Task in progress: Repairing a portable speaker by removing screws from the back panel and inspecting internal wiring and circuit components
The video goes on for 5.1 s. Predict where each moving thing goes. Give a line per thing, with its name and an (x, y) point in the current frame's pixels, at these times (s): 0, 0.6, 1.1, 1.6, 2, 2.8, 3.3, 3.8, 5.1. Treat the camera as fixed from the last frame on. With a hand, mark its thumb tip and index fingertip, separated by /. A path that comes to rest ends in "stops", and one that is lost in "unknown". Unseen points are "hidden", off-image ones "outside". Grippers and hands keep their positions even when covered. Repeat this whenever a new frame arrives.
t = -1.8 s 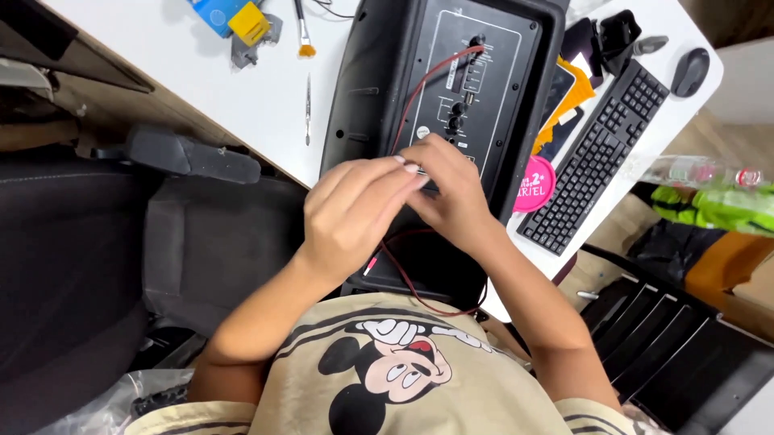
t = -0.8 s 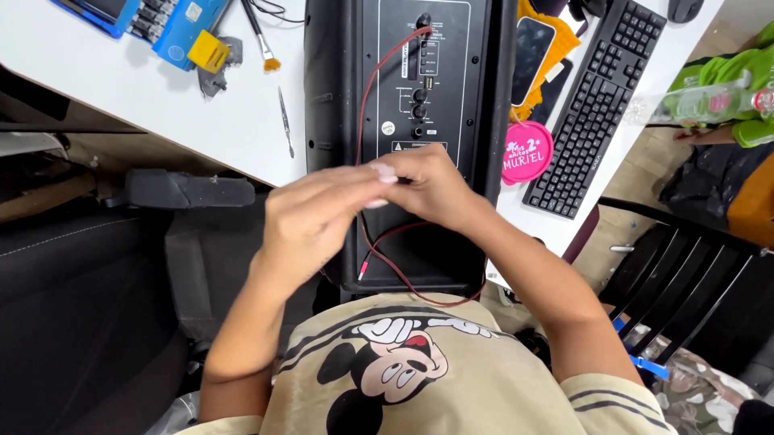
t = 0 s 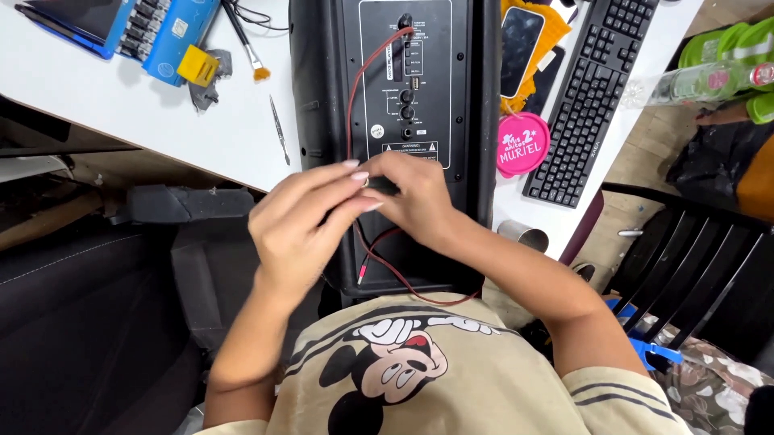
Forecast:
left hand: (372, 191)/(365, 179) (368, 192)/(357, 183) (368, 190)/(374, 185) (380, 194)/(386, 197) (376, 194)/(373, 182) (379, 205)/(389, 208) (370, 181)/(362, 173) (367, 191)/(365, 181) (329, 206)/(301, 179)
right hand: (351, 192)/(362, 180) (344, 194)/(349, 183) (349, 192)/(355, 189) (358, 187)/(357, 189) (354, 195)/(348, 186) (361, 198)/(361, 201) (353, 195)/(336, 173) (347, 190)/(357, 179) (377, 176)/(400, 179)

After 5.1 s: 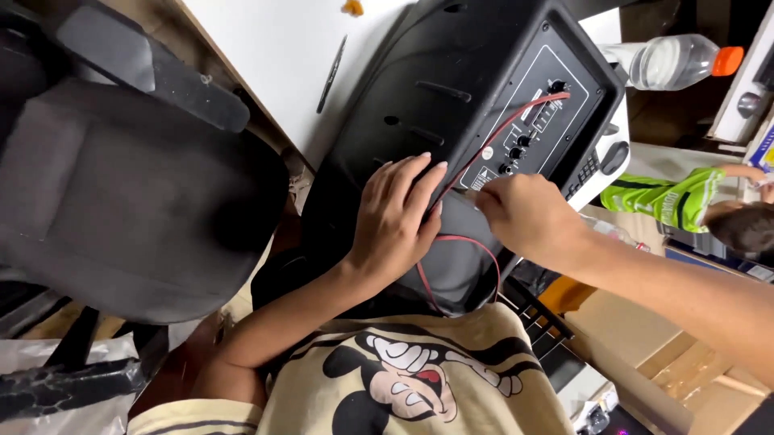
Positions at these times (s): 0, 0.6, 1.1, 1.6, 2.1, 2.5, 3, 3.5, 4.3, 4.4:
green precision screwdriver: (473, 197) (467, 200) (488, 202) (467, 201) (482, 208) (474, 201) (478, 207) (464, 206) (485, 268) (498, 265)
left hand: (437, 200)/(445, 165) (446, 199)/(450, 163) (442, 208)/(460, 157) (438, 207)/(458, 155) (450, 212)/(457, 160) (334, 83)/(333, 73) outside outside outside outside
right hand: (478, 196)/(488, 207) (498, 212)/(498, 205) (483, 208)/(487, 200) (497, 215)/(493, 209) (488, 223)/(492, 216) (502, 218)/(505, 216) (513, 232)/(494, 234) (468, 216)/(486, 236) (489, 282)/(485, 264) (496, 275)/(497, 259)

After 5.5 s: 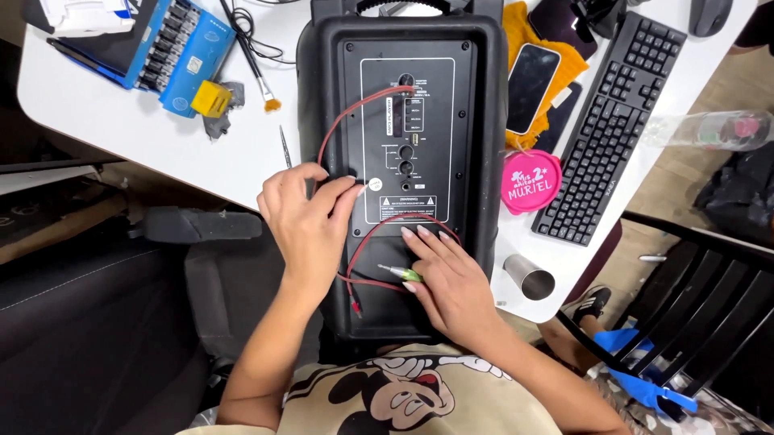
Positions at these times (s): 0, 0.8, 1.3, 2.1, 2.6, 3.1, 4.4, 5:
green precision screwdriver: (405, 274) (414, 278) (418, 275) (389, 176) (358, 178) (358, 178) (335, 190) (340, 185)
left hand: (355, 182)/(346, 188) (341, 174)/(360, 172) (341, 171)/(361, 167) (348, 175)/(336, 149) (344, 177)/(336, 146) (343, 176)/(335, 145) (343, 203)/(309, 168) (354, 192)/(329, 177)
right hand: (404, 282)/(413, 272) (418, 285)/(421, 274) (421, 283)/(418, 263) (381, 178)/(365, 168) (355, 186)/(340, 175) (351, 185)/(343, 173) (342, 189)/(341, 173) (341, 185)/(347, 172)

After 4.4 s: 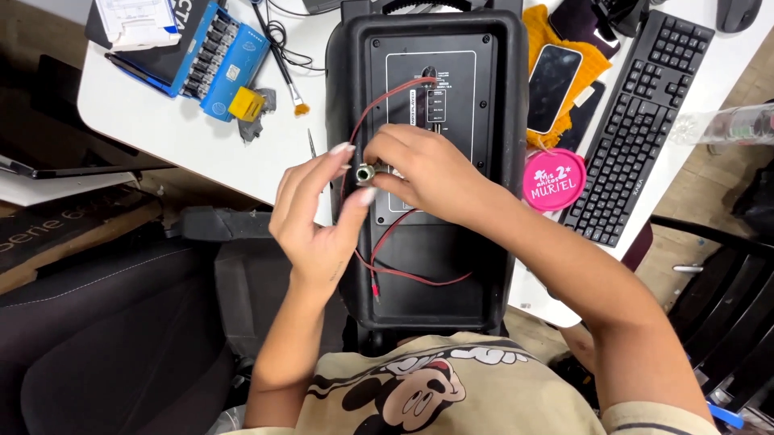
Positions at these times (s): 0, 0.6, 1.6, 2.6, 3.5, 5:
left hand: (374, 182)/(344, 148) (385, 171)/(363, 154) (386, 173)/(385, 159) (373, 169)/(375, 151) (379, 170)/(357, 153) (373, 167)/(347, 181)

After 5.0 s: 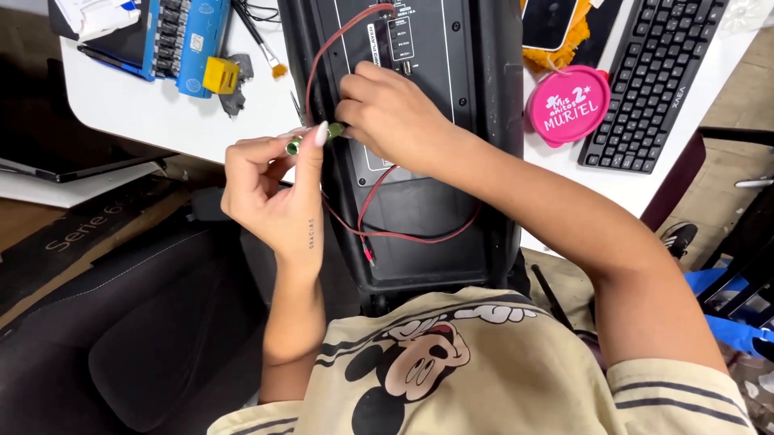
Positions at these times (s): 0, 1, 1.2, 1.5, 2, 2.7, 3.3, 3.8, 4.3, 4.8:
green precision screwdriver: (314, 138) (313, 138) (317, 132) (328, 131) (326, 129) (343, 123) (335, 129) (342, 124) (345, 121) (347, 118)
left hand: (318, 130)/(292, 151) (310, 138)/(289, 133) (306, 136)/(288, 122) (324, 137)/(321, 120) (344, 132)/(312, 124) (329, 142)/(279, 101) (324, 120)/(326, 143) (316, 119)/(325, 150) (335, 122)/(343, 127) (322, 140)/(316, 139)
right hand: (342, 124)/(356, 121) (360, 131)/(350, 98) (389, 111)/(379, 103) (417, 111)/(396, 106) (415, 108)/(399, 104) (329, 133)/(326, 113) (336, 146)/(317, 138) (367, 109)/(365, 111) (376, 125)/(354, 115) (359, 109)/(380, 103)

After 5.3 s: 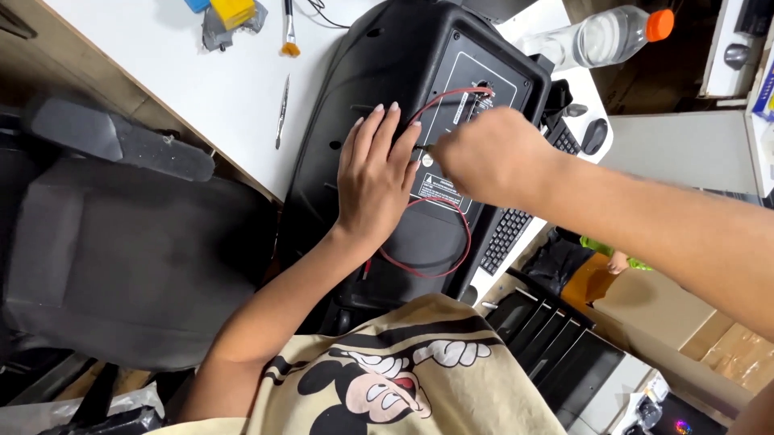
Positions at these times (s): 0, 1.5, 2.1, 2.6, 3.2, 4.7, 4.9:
left hand: (413, 158)/(415, 124) (409, 155)/(417, 125) (405, 152)/(413, 122) (403, 145)/(412, 122) (384, 148)/(409, 119) stops
right hand: (463, 160)/(466, 162) (461, 152)/(466, 161) (455, 158)/(465, 169) (450, 154)/(466, 158) (442, 154)/(483, 176) (438, 158)/(481, 164) (435, 139)/(450, 178)

